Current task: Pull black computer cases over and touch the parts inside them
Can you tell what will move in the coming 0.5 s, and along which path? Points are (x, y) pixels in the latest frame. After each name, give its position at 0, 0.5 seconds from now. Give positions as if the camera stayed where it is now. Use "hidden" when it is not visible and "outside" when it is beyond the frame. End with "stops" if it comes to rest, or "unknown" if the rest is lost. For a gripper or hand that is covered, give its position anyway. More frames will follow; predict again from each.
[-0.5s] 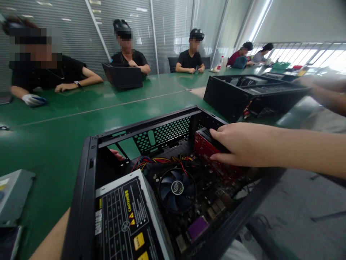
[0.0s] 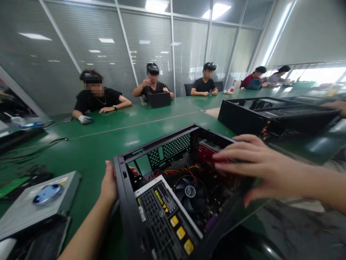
black computer case with red graphics card: (176, 189) (156, 166)

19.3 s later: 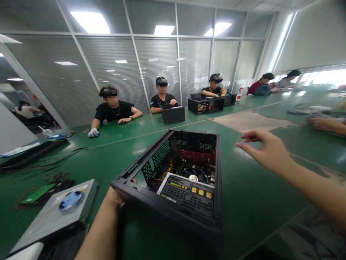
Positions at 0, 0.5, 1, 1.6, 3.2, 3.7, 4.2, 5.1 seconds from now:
black computer case with light blue fan: (173, 114) (173, 114) (173, 114) (173, 114) (173, 114) (173, 114) (173, 114) (201, 135)
black computer case with red graphics card: hidden (181, 182) (196, 179) (161, 149) (127, 119) stops

